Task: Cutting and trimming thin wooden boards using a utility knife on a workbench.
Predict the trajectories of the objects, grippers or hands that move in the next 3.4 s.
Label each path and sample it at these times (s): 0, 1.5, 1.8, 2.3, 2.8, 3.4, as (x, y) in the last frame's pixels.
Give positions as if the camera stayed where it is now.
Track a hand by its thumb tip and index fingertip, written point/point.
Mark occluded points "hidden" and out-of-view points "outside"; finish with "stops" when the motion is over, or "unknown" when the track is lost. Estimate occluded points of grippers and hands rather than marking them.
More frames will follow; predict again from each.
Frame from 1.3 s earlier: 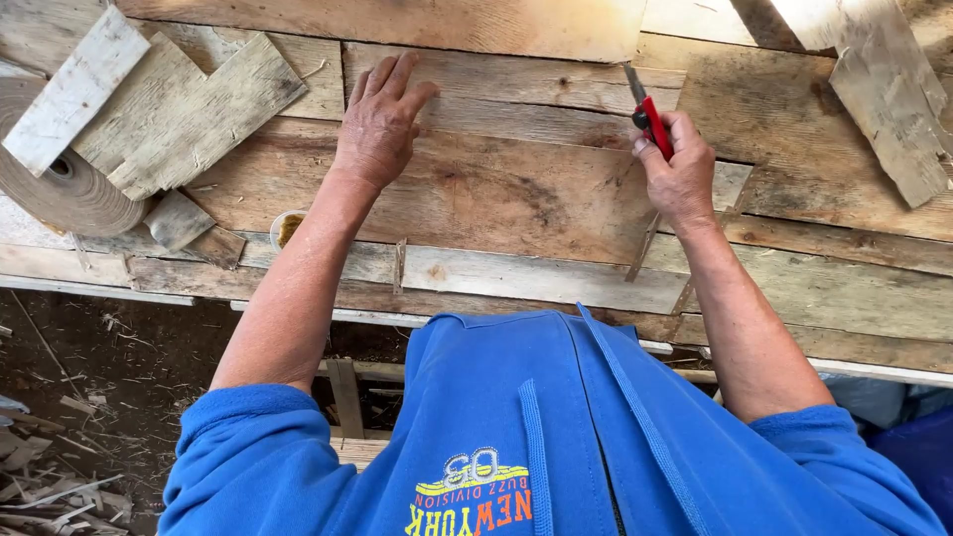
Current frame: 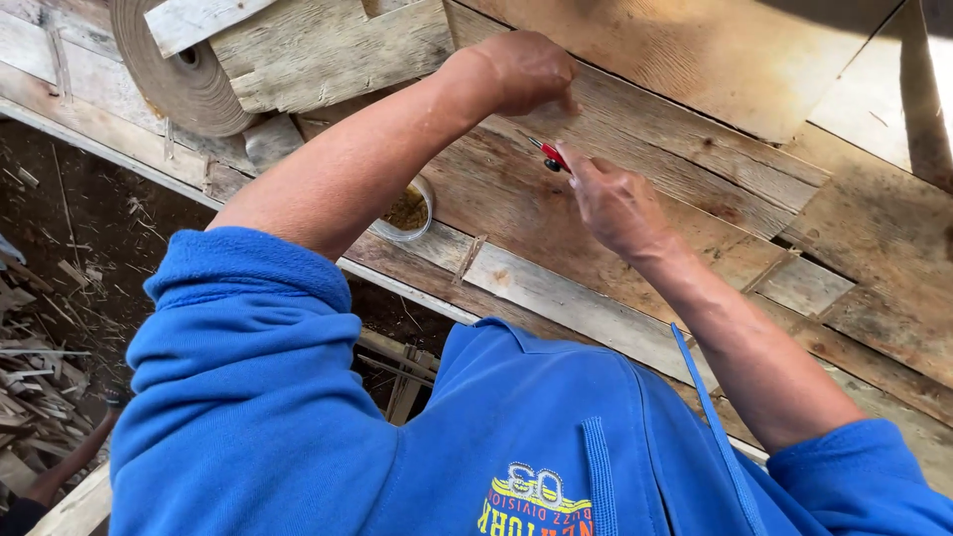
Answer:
red utility knife: (552, 155) (522, 132) (517, 132) (519, 140) (531, 148) (538, 143)
thin cracked grey-brown board: (640, 137) (607, 157) stops
left hand: (567, 117)/(552, 98) (511, 135)/(446, 105) (533, 142)/(465, 117) (531, 138)/(477, 120) unknown
right hand: (574, 182)/(564, 139) (549, 153)/(528, 117) (536, 145)/(522, 117) (555, 156)/(525, 125) (568, 159)/(530, 127) (589, 165)/(546, 131)

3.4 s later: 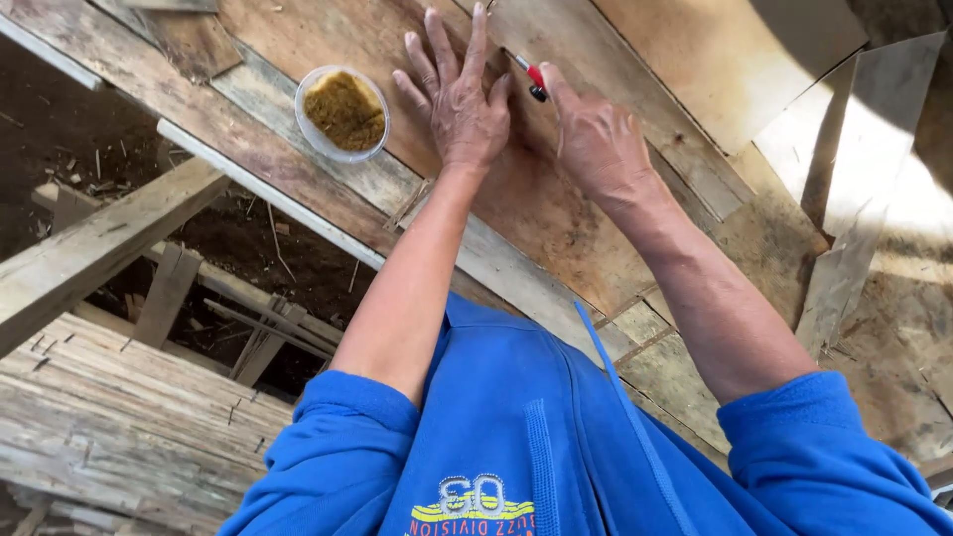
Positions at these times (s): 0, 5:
red utility knife: (535, 77) (677, 218)
left hand: (507, 85)/(475, 12) (599, 100)/(569, 48)
right hand: (583, 118)/(547, 66) (713, 247)/(693, 212)

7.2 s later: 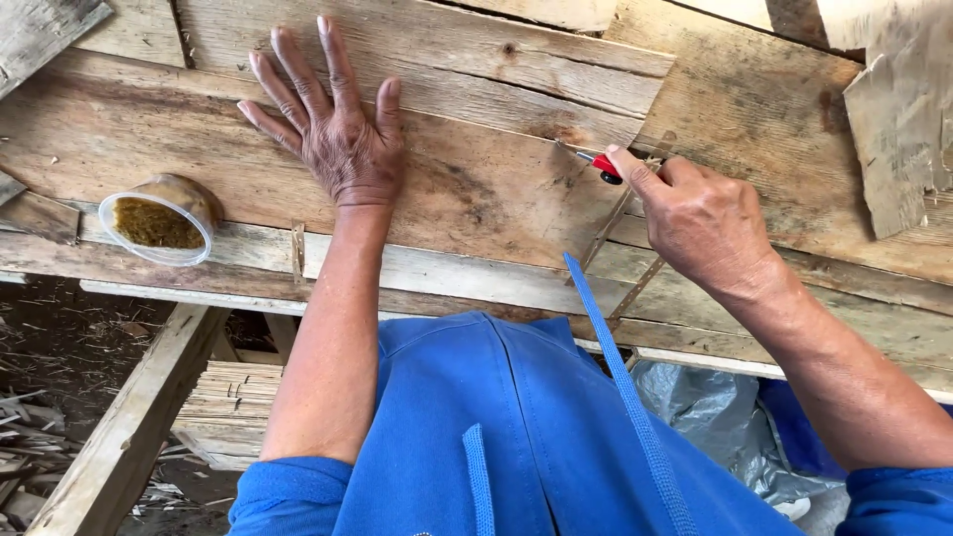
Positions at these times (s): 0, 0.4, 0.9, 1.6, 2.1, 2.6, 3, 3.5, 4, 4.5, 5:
red utility knife: (605, 164) (611, 166) (610, 166) (616, 164) (623, 158) (646, 166) (668, 169) (673, 174) (731, 112) (652, 86) (671, 74)
left hand: (393, 77)/(320, 27) (393, 79)/(323, 30) (388, 79)/(315, 29) (385, 80)/(312, 30) (382, 82)/(307, 30) (380, 81)/(304, 29) (381, 81)/(310, 30) (385, 71)/(308, 17) (390, 71)/(316, 16) (422, 70)/(414, 19) (580, 100)/(581, 20)
right hand: (671, 186)/(613, 150) (669, 187)/(614, 151) (683, 189)/(618, 147) (648, 185)/(625, 145) (636, 175)/(637, 146) (660, 180)/(662, 148) (684, 184)/(686, 153) (686, 191)/(693, 153) (712, 121)/(733, 85) (638, 95)/(672, 59) (642, 105)/(672, 67)

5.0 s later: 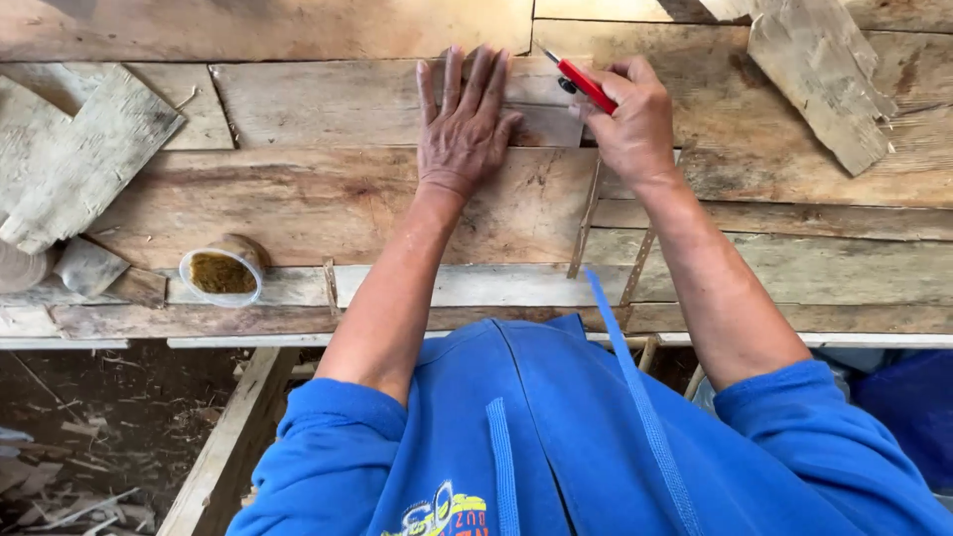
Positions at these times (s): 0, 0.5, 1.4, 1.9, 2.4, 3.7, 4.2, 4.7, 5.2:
red utility knife: (584, 83) (631, 59) (658, 59) (632, 63) (624, 49) (629, 49) (626, 57) (666, 48) (670, 76)
left hand: (519, 120)/(503, 63) (513, 116)/(513, 72) (511, 121)/(494, 68) (502, 125)/(485, 75) (500, 129)/(492, 77) (493, 128)/(489, 80) (488, 120)/(482, 72) (492, 114)/(487, 69) (497, 111)/(486, 63)
right hand: (570, 113)/(583, 78) (647, 69)/(634, 32) (645, 81)/(652, 36) (618, 88)/(621, 66) (599, 88)/(601, 63) (606, 83)/(609, 44) (608, 88)/(615, 55) (645, 74)/(665, 29) (649, 102)/(685, 48)

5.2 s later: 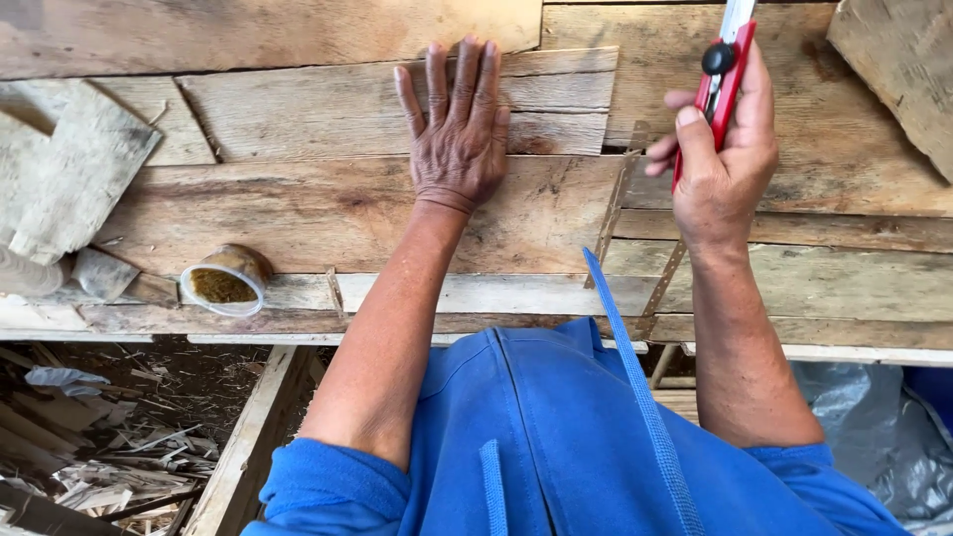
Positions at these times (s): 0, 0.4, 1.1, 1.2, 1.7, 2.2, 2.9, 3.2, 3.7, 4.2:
red utility knife: (721, 77) (609, 155) (542, 135) (540, 135) (540, 134) (539, 136) (536, 139) (530, 159) (529, 172) (533, 139)
left hand: (506, 106)/(492, 49) (507, 103)/(506, 54) (516, 108)/(514, 59) stops
right hand: (689, 109)/(744, 40) (597, 183)/(636, 130) (544, 178)/(559, 118) (546, 176)/(559, 116) (543, 177)/(558, 118) (541, 176)/(558, 116) (539, 181)/(553, 120) (534, 200)/(547, 144) (535, 223)/(544, 165) (541, 180)/(545, 115)

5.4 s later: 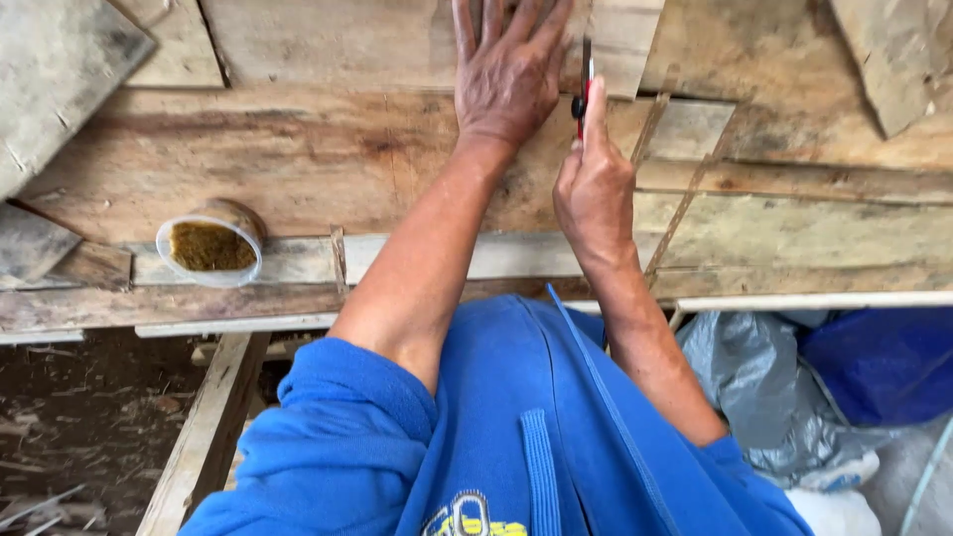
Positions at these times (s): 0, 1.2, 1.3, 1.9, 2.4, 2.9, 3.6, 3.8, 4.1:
red utility knife: (584, 98) (585, 93) (584, 90) (609, 74) (592, 64) (588, 100) (681, 7) (683, 5) (632, 1)
left hand: (567, 44)/outside (568, 46)/(562, 30) (571, 47)/(562, 31) (568, 44)/outside (565, 43)/(569, 10) (564, 48)/(569, 15) (562, 45)/outside stops
right hand: (585, 154)/(604, 84) (586, 136)/(610, 66) (585, 146)/(607, 78) (606, 120)/(632, 49) (593, 114)/(615, 37) (584, 160)/(604, 99) (652, 7)/(652, 13) outside/(647, 19) outside/(621, 8)

